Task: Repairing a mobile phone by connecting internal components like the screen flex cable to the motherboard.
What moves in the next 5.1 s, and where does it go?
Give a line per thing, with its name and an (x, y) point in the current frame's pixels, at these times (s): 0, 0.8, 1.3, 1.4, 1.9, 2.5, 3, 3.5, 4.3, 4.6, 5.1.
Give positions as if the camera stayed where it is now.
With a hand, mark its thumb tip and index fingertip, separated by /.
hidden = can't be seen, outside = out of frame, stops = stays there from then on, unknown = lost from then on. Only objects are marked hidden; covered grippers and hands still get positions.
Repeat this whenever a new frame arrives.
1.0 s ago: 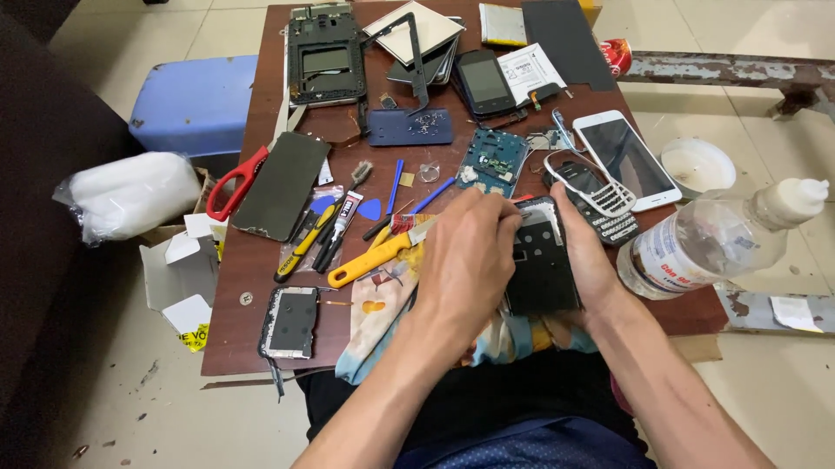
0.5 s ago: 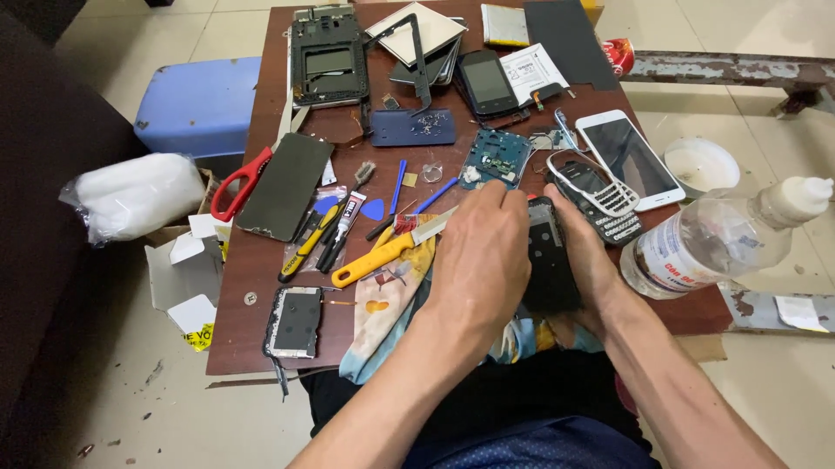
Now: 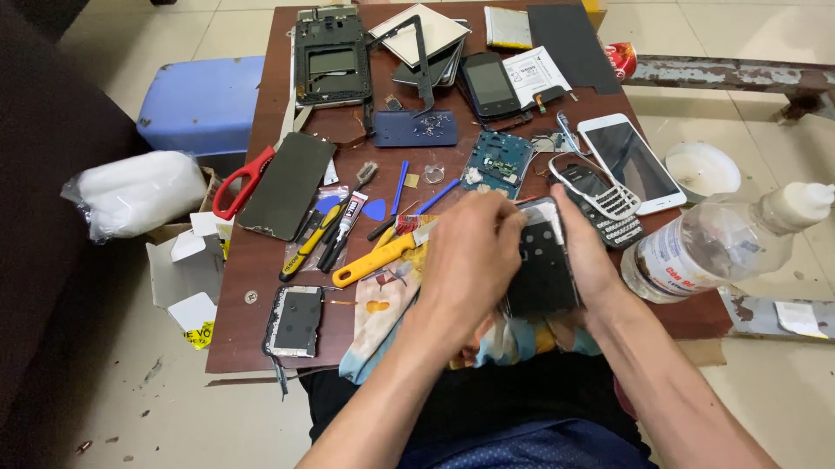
phone screen assembly with flex cable: (540, 257) (516, 267) (529, 262) (529, 261) (523, 258) (511, 264) (514, 266) (519, 262) (505, 268) (517, 261) (522, 267)
metal tweezers: hidden (474, 223) (490, 223) (492, 223) (484, 220) hidden hidden hidden hidden hidden hidden
left hand: (517, 222)/(513, 223) (499, 233)/(502, 235) (514, 247)/(514, 252) (512, 243)/(508, 250) (505, 231)/(503, 238) (485, 231)/(480, 220) (495, 235)/(483, 236) (503, 233)/(488, 233) (509, 235)/(512, 242) (509, 233)/(512, 240) (517, 232)/(513, 235)
right hand: (571, 194)/(532, 224) (524, 220)/(516, 222) (540, 213)/(521, 217) (538, 213)/(522, 216) (533, 222)/(523, 220) (511, 217)/(511, 226) (512, 223)/(511, 231) (517, 228)/(522, 236) (527, 232)/(531, 230) (527, 228)/(534, 231) (525, 226)/(528, 233)

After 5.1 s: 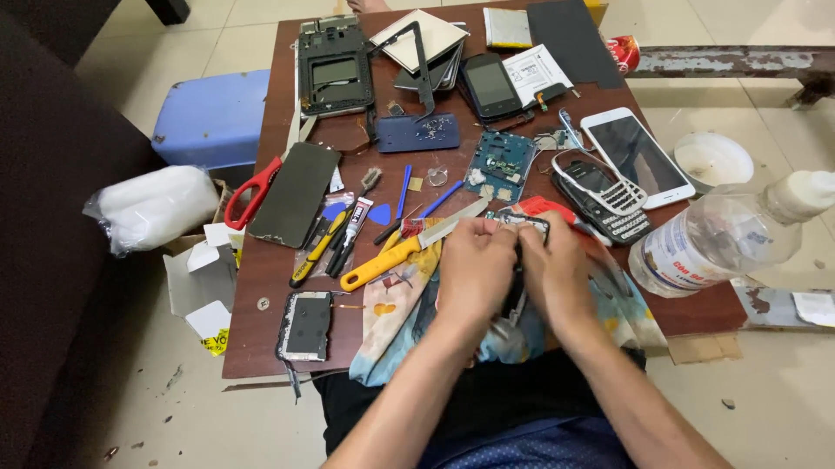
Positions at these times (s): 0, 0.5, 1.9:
left hand: (510, 233)/(507, 236) (459, 220)/(456, 223) (480, 237)/(483, 242)
right hand: (518, 227)/(523, 234) (514, 227)/(507, 226) (542, 212)/(523, 214)

